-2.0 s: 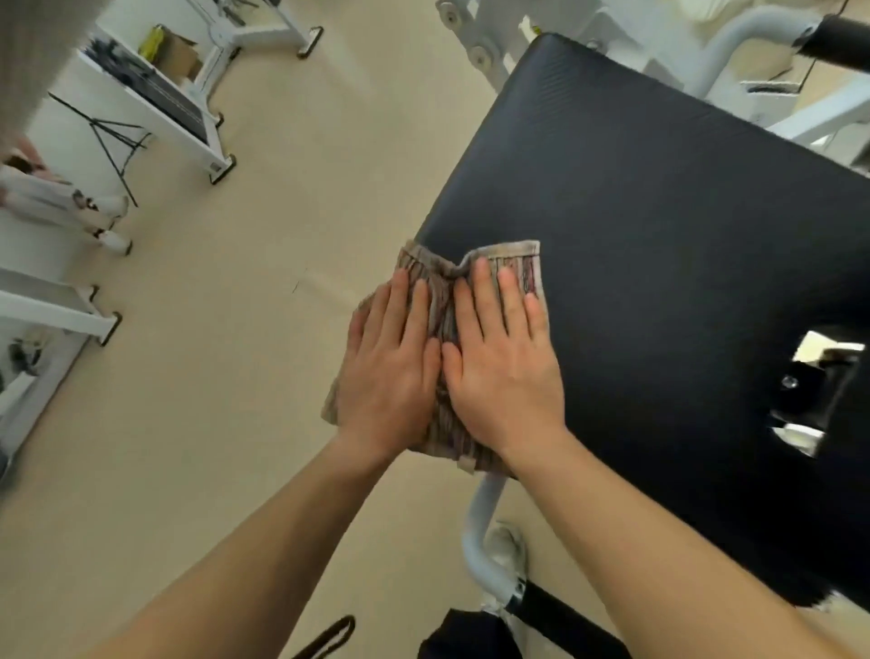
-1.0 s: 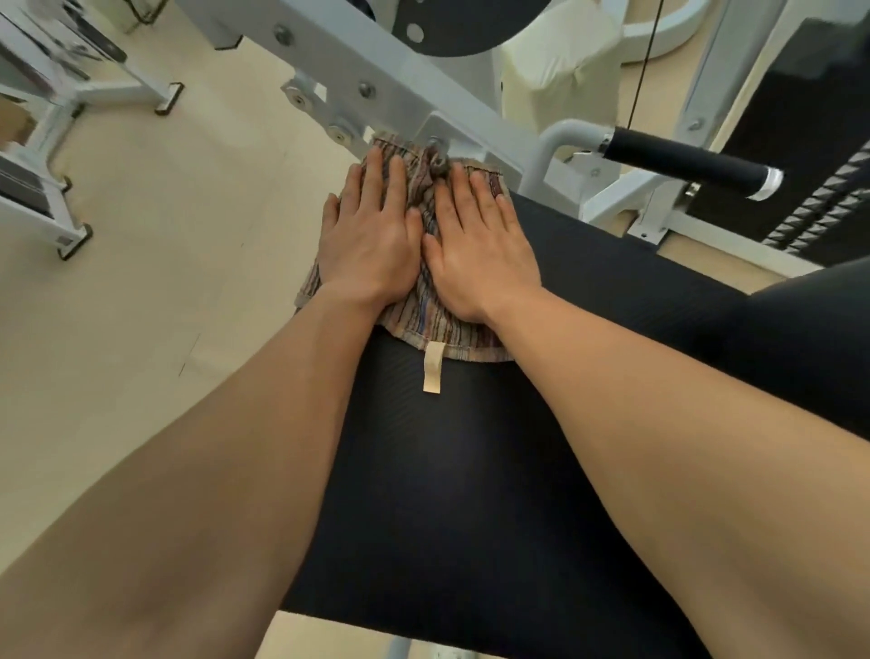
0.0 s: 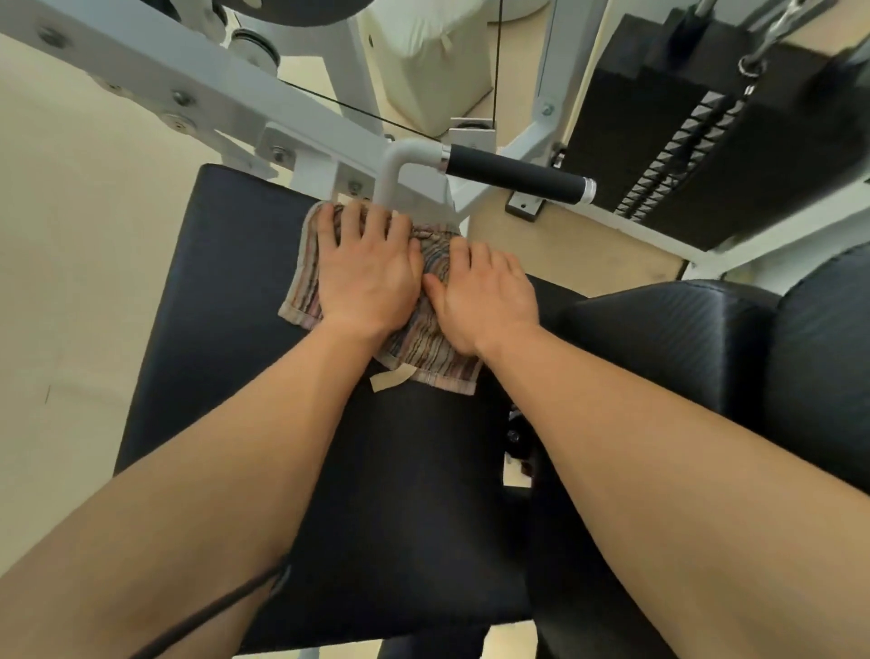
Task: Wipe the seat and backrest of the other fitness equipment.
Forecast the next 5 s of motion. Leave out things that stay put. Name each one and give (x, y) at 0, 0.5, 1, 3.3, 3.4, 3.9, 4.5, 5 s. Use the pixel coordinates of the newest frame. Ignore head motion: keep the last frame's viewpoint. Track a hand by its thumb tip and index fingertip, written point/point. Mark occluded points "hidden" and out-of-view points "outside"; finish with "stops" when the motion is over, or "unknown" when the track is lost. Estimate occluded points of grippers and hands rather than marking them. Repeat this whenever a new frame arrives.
striped cloth rag: (404, 295) (434, 282) (482, 300) (511, 302) (486, 290) (426, 286) (256, 214) (270, 217)
left hand: (407, 239)/(391, 236) (431, 215)/(417, 240) (497, 241)/(478, 265) (528, 259)/(505, 275) (491, 253)/(474, 262) (438, 252)/(433, 247) (229, 152)/(237, 185) (244, 156)/(253, 187)
right hand: (428, 273)/(459, 242) (459, 267)/(454, 249) (512, 283)/(507, 287) (515, 244)/(499, 286) (474, 243)/(467, 276) (441, 285)/(450, 260) (257, 191)/(257, 181) (262, 182)/(271, 192)

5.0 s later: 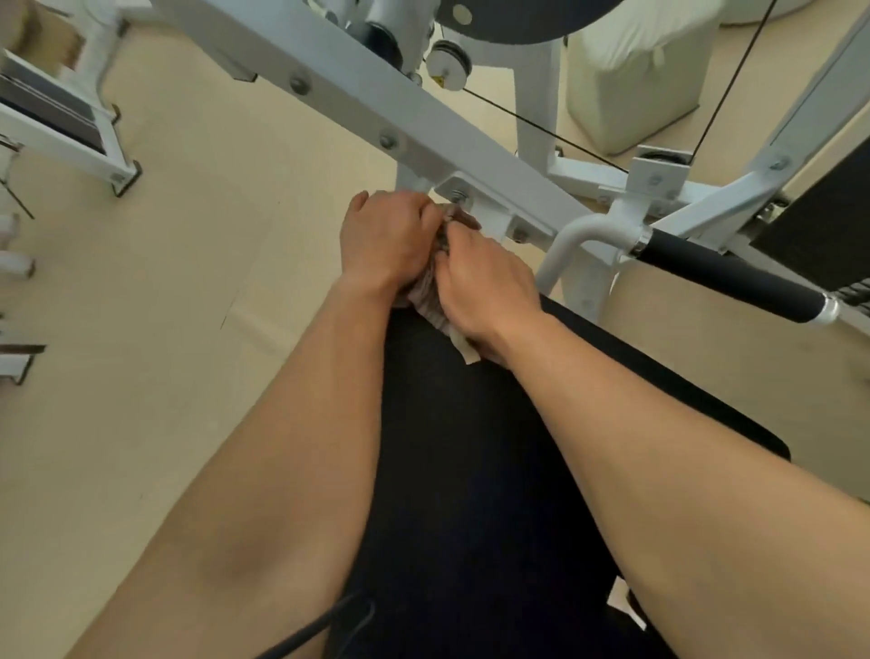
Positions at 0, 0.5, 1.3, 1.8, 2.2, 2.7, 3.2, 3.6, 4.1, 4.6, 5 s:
striped cloth rag: (435, 269) (421, 262) (420, 401) (435, 558) outside outside outside outside outside (434, 638) (420, 656)
left hand: (427, 207)/(426, 233) (398, 218)/(413, 212) (397, 394)/(371, 340) (419, 559)/(402, 496) outside/(497, 637) outside outside outside outside outside/(427, 638) outside/(408, 649)
right hand: (439, 241)/(442, 245) (426, 259)/(438, 248) (428, 435)/(469, 378) (440, 591)/(484, 538) outside outside outside outside outside outside/(486, 609) outside/(459, 625)

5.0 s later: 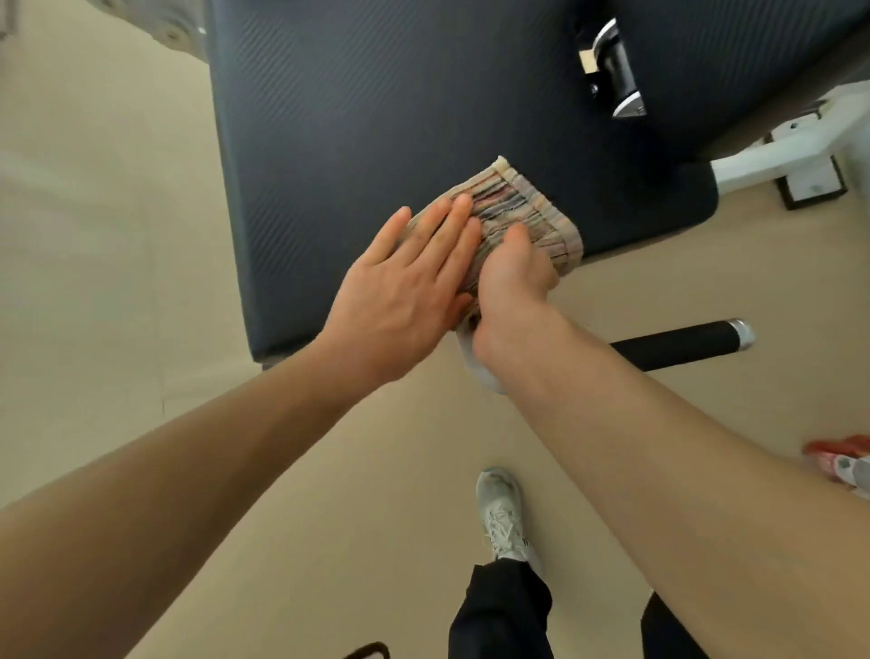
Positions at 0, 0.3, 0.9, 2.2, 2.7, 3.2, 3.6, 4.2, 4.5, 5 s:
striped cloth rag: (483, 238) (436, 266) (328, 292) (303, 312) (332, 306) (304, 350) (349, 325) (337, 324) (278, 340) (272, 285)
left hand: (465, 287)/(464, 221) (438, 310)/(401, 234) (327, 315)/(300, 246) (305, 354)/(277, 286) (358, 291)/(395, 237) (296, 351)/(333, 283) (355, 322)/(407, 267) (348, 316)/(406, 303) (246, 327)/(289, 289) (248, 266)/(277, 216)
right hand: (510, 221)/(506, 240) (522, 285)/(520, 288) (337, 315)/(323, 231) (344, 345)/(335, 287) (281, 365)/(355, 328) (245, 389)/(313, 350) (303, 340)/(388, 329) (309, 342)/(391, 324) (246, 354)/(308, 346) (254, 297)/(263, 256)

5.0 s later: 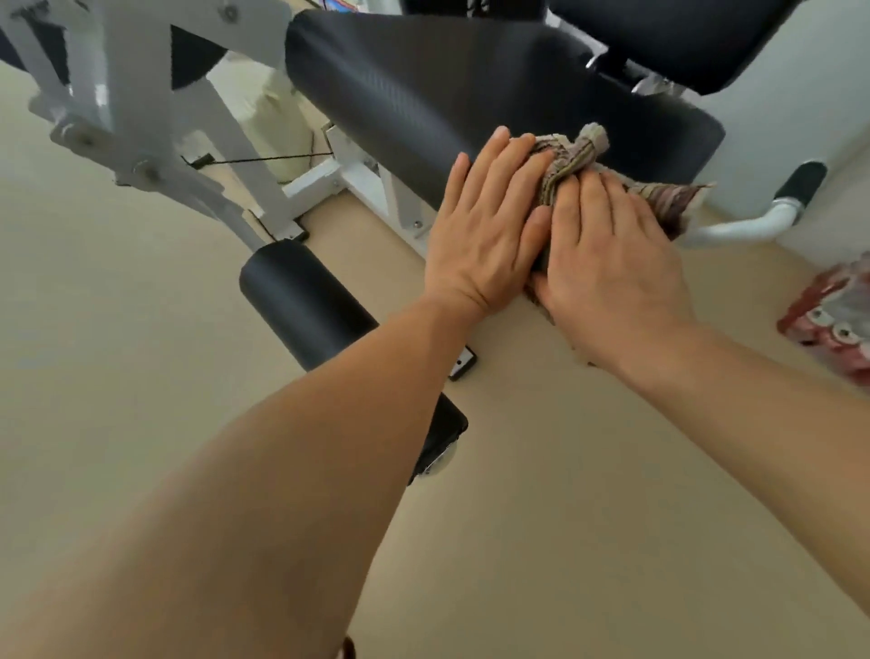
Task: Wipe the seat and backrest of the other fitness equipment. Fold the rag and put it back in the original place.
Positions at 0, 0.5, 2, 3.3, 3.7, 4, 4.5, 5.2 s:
striped cloth rag: (571, 211) (493, 169) (504, 187) (518, 219) (587, 387) outside hidden hidden
left hand: (536, 204)/(537, 157) (451, 157)/(450, 107) (474, 185)/(413, 139) (487, 191)/(435, 204) (579, 378)/(578, 354) (395, 623)/(356, 625) unknown
right hand: (547, 238)/(579, 166) (455, 199)/(481, 111) (495, 200)/(514, 143) (496, 247)/(475, 161) (615, 376)/(602, 273) outside unknown

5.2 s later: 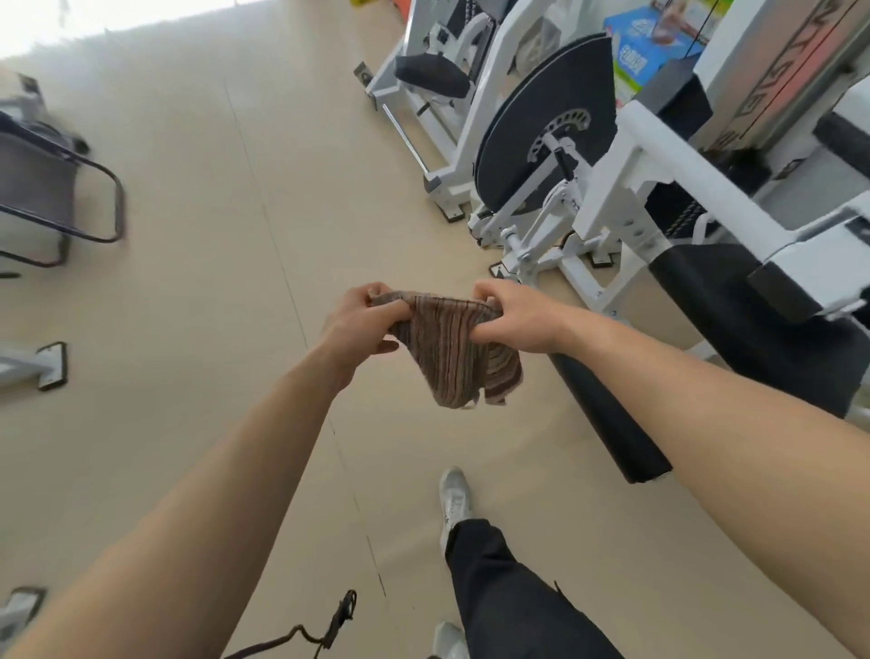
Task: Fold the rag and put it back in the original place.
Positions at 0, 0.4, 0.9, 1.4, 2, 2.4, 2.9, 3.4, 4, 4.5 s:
striped cloth rag: (449, 344) (408, 221) (385, 146) (341, 33) outside outside outside (499, 6) (497, 79) (501, 137)
left hand: (411, 313)/(393, 312) (361, 199)/(362, 201) (371, 105)/(366, 115) (351, 29)/(357, 19) outside outside outside outside (492, 74)/(498, 71) (496, 128)/(498, 128)
right hand: (472, 334)/(476, 325) (467, 246)/(472, 246) (395, 112)/(400, 113) (358, 28)/(348, 16) outside outside outside (527, 32)/(531, 32) (505, 73)/(504, 89) (508, 134)/(511, 142)

